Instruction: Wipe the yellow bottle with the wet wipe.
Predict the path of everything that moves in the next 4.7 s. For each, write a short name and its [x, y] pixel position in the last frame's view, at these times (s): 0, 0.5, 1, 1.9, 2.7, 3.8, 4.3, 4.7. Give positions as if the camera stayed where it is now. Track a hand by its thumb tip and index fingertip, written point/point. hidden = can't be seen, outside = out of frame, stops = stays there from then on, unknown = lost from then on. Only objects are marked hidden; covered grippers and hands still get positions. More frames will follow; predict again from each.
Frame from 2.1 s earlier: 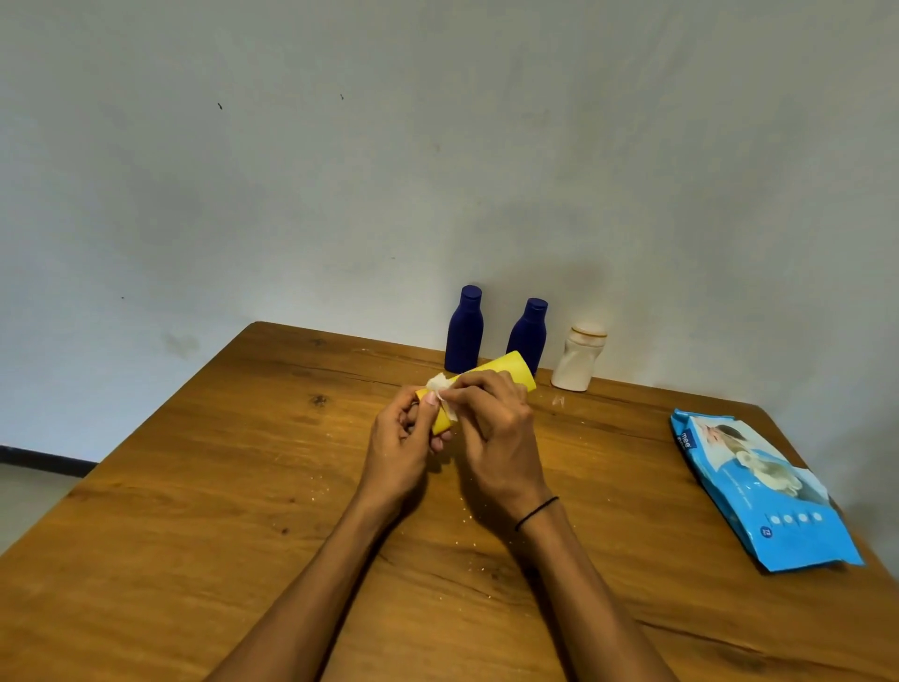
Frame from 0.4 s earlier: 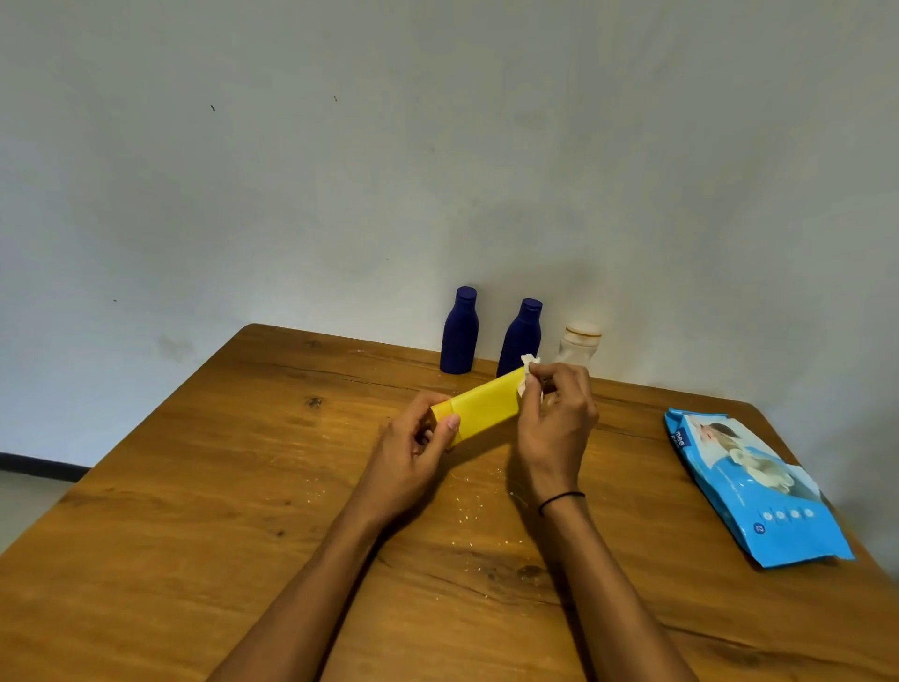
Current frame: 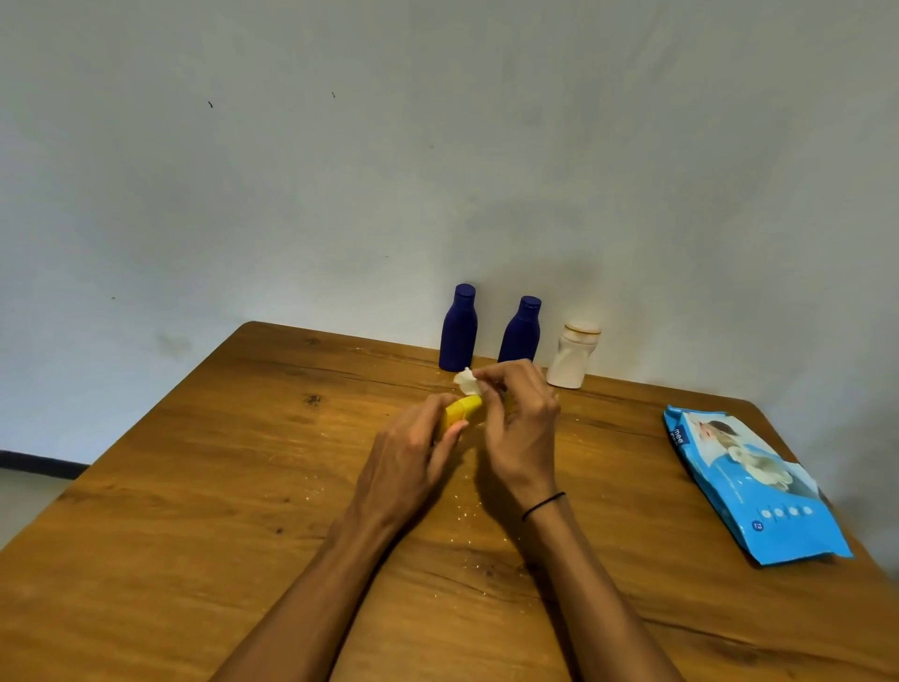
yellow lotion bottle: [464, 408] [442, 407] [446, 414] [445, 407] [459, 390] [448, 414] [444, 412] [437, 400]
white wet wipe: [468, 381] [456, 382] [449, 393] [469, 381] [506, 373] [495, 375] [495, 376] [473, 374]
left hand: [463, 426]/[457, 399] [453, 419]/[443, 386] [456, 427]/[439, 370] [432, 400]/[447, 377] [461, 403]/[465, 393] [449, 412]/[460, 417] [447, 408]/[456, 414] [442, 403]/[450, 406]
right hand: [480, 384]/[476, 376] [458, 393]/[456, 375] [464, 406]/[454, 385] [470, 372]/[463, 359] [494, 362]/[487, 361] [497, 372]/[492, 361] [497, 372]/[492, 362] [473, 387]/[477, 371]

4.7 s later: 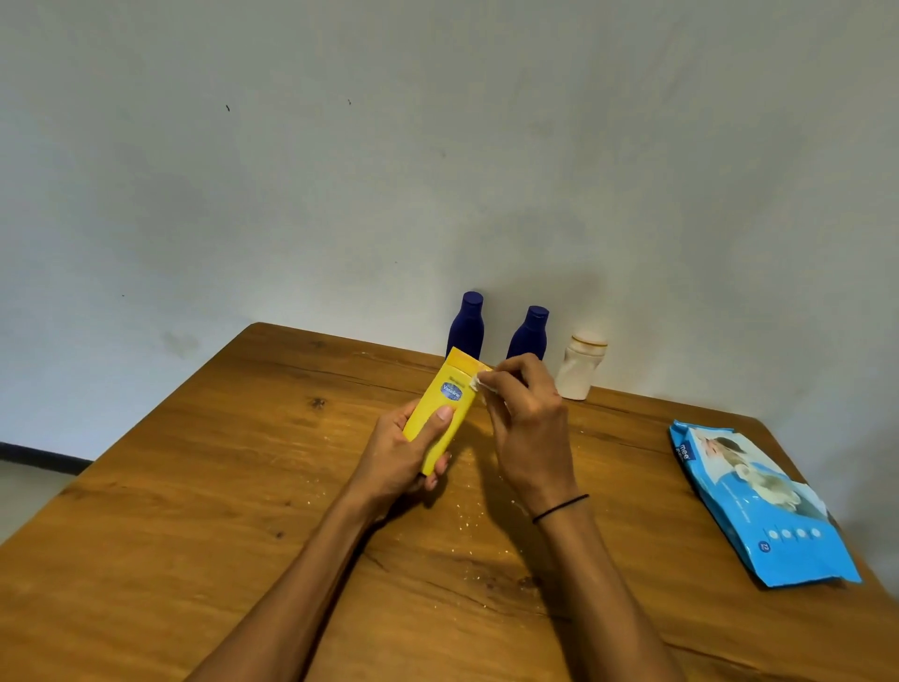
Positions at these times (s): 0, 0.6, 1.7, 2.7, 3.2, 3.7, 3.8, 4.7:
yellow lotion bottle: [442, 408] [450, 415] [438, 389] [424, 388] [449, 402] [442, 402] [432, 397] [422, 394]
white wet wipe: [479, 382] [447, 408] [423, 421] [424, 436] [461, 387] [470, 397] [458, 408] [438, 410]
left hand: [447, 410]/[455, 414] [396, 390]/[471, 412] [381, 382]/[444, 386] [380, 382]/[427, 384] [426, 395]/[454, 398] [421, 395]/[445, 400] [418, 392]/[445, 392] [405, 384]/[451, 394]
right hand: [479, 396]/[483, 380] [454, 424]/[455, 401] [425, 447]/[428, 424] [428, 453]/[428, 438] [477, 396]/[474, 381] [472, 393]/[470, 391] [453, 405]/[450, 404] [444, 414]/[439, 405]

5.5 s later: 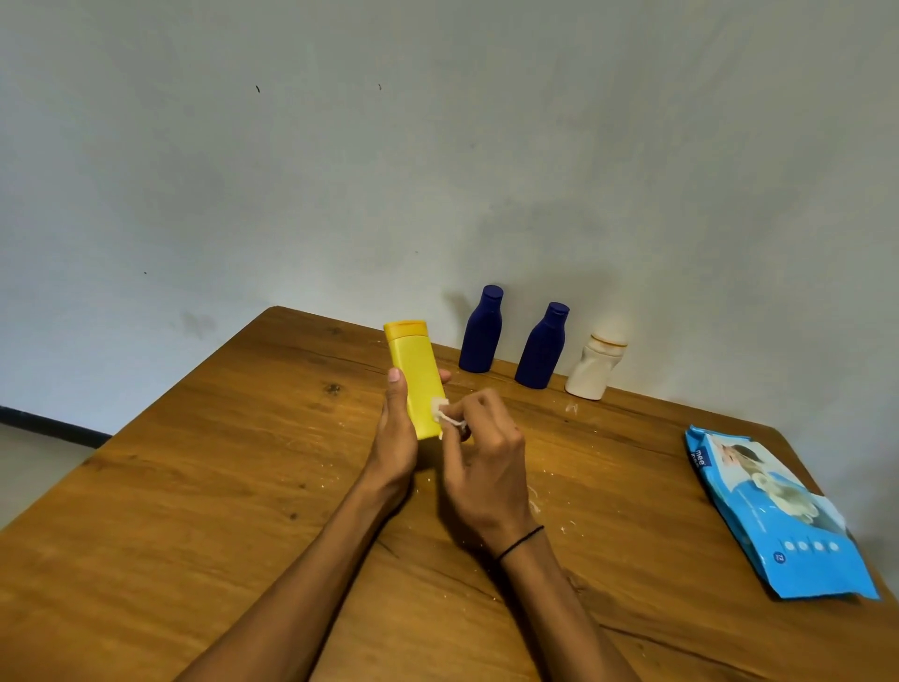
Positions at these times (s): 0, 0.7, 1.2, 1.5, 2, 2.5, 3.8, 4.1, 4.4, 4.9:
yellow lotion bottle: [417, 378] [441, 384] [477, 415] [470, 409] [440, 397] [434, 377] [422, 374] [414, 367] [436, 373] [419, 371]
white wet wipe: [444, 412] [441, 405] [503, 370] [503, 387] [461, 404] [437, 414] [435, 432] [452, 426] [466, 416] [471, 414]
left hand: [398, 369]/[448, 379] [426, 377]/[475, 393] [469, 399]/[490, 442] [451, 395]/[478, 415] [432, 383]/[431, 392] [410, 377]/[440, 377] [386, 370]/[425, 380] [406, 368]/[423, 367] [427, 375]/[438, 370] [431, 381]/[419, 368]
right hand: [452, 420]/[446, 411] [449, 417]/[442, 406] [508, 384]/[510, 370] [504, 380]/[499, 383] [458, 401]/[452, 402] [440, 422]/[435, 408] [446, 445]/[434, 430] [462, 427]/[451, 413] [469, 414]/[465, 409] [472, 408]/[475, 410]

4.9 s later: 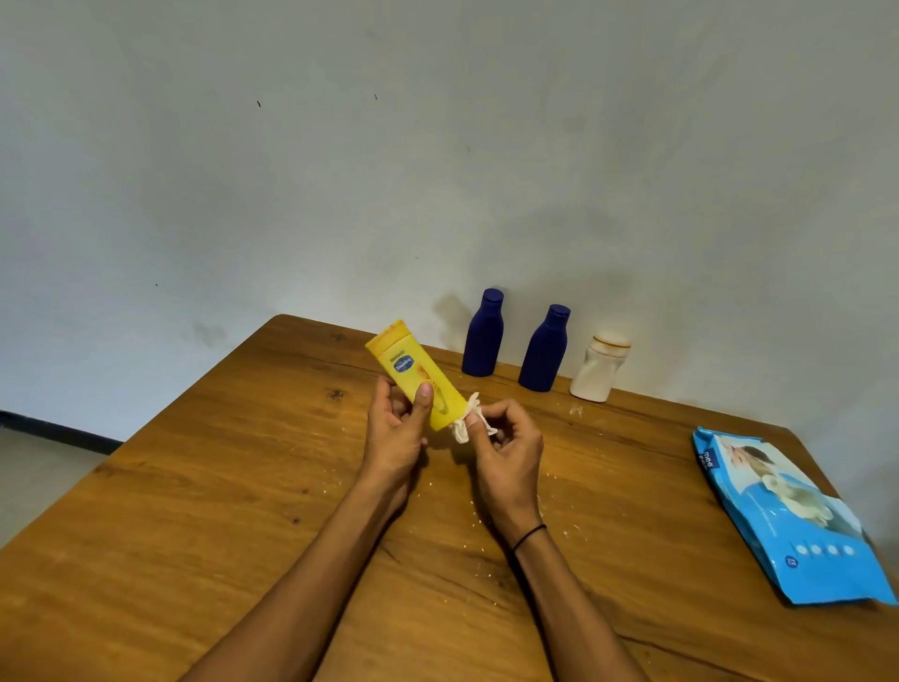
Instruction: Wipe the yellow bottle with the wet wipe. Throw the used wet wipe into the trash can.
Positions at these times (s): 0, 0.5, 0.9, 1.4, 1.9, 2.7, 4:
yellow lotion bottle: [417, 375] [408, 373] [394, 334] [432, 327] [431, 325] [431, 325] hidden
white wet wipe: [471, 418] [458, 431] [471, 417] [474, 407] [473, 405] [360, 439] outside
left hand: [431, 385]/[419, 373] [426, 384]/[406, 368] [402, 339]/[390, 319] [431, 345]/[424, 322] [429, 357]/[407, 325] [372, 454]/[375, 416] outside
right hand: [472, 411]/[474, 414] [459, 425]/[458, 426] [475, 414]/[475, 413] [472, 413]/[479, 397] [470, 417]/[481, 394] [373, 451]/[377, 442] outside

